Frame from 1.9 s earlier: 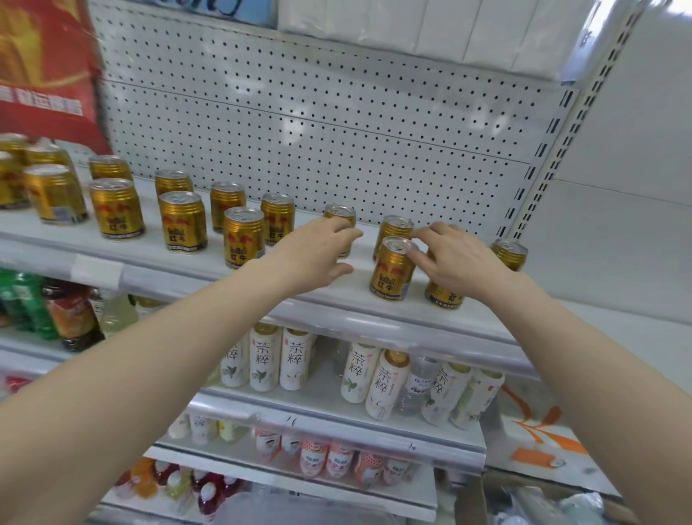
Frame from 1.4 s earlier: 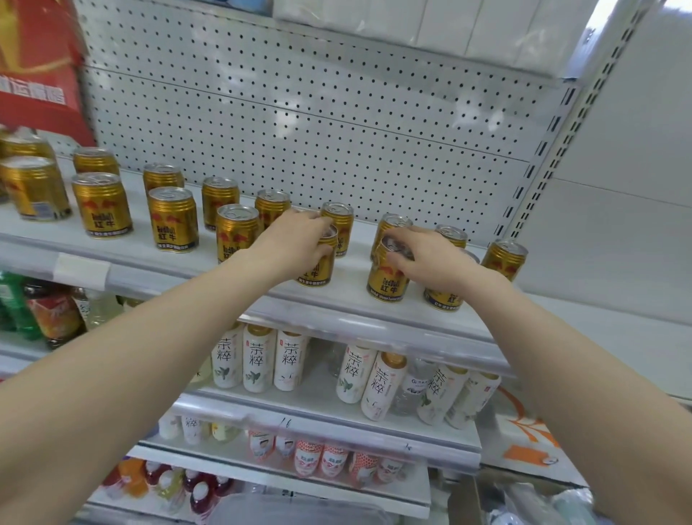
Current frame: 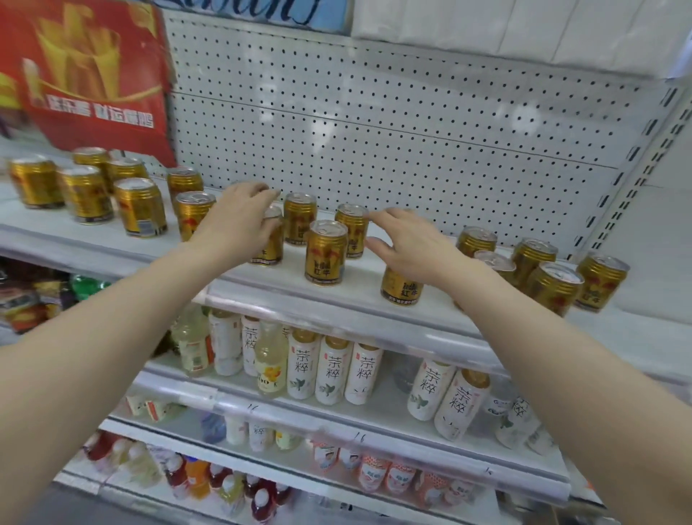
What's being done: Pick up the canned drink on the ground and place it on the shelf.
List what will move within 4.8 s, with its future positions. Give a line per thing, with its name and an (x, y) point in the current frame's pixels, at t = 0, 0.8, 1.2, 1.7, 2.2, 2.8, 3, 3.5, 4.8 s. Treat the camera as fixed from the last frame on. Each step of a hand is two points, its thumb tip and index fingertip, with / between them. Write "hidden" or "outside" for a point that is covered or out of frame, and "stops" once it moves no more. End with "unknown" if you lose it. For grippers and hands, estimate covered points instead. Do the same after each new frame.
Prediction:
left hand: (277, 218)/(276, 186) (277, 210)/(282, 198) (312, 203)/(310, 187) (289, 196)/(300, 175) (194, 205)/(209, 193) (155, 191)/(174, 149) (137, 195)/(155, 173) (90, 177)/(111, 152) (57, 136)/(69, 127)
right hand: (366, 234)/(365, 207) (327, 203)/(339, 199) (337, 206)/(353, 204) (332, 204)/(350, 210) (233, 184)/(247, 171) (220, 173)/(228, 168) (168, 184)/(194, 186) (163, 171)/(190, 163) (59, 143)/(93, 153)

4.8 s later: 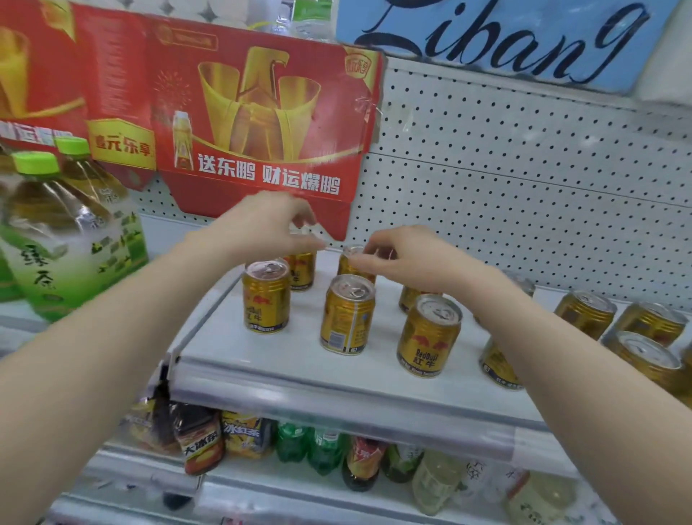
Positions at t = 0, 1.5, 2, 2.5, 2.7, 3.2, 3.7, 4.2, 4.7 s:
left hand: (328, 242)/(315, 220) (296, 253)/(303, 228) (276, 289)/(293, 267) (254, 289)/(262, 252) (190, 322)/(204, 273) outside outside outside outside
right hand: (349, 258)/(365, 260) (349, 245)/(352, 245) (328, 251)/(349, 233) (314, 301)/(337, 282) (291, 325)/(312, 279) outside outside outside outside

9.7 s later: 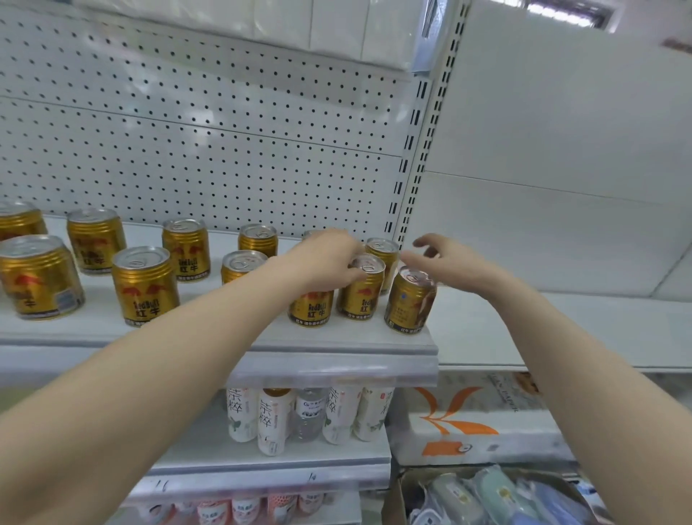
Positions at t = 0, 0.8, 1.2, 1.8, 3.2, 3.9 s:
gold drink can: (311, 299) (311, 299) (311, 299) (311, 299) (246, 289) (237, 289)
left hand: (367, 272)/(350, 267) (334, 251)/(328, 226) (335, 247)/(331, 228) (339, 283)/(344, 245) (264, 289)/(260, 240) (227, 293)/(230, 241)
right hand: (401, 254)/(413, 244) (354, 239)/(366, 238) (353, 240)/(359, 244) (375, 254)/(382, 242) (294, 284)/(296, 245) (279, 281)/(283, 231)

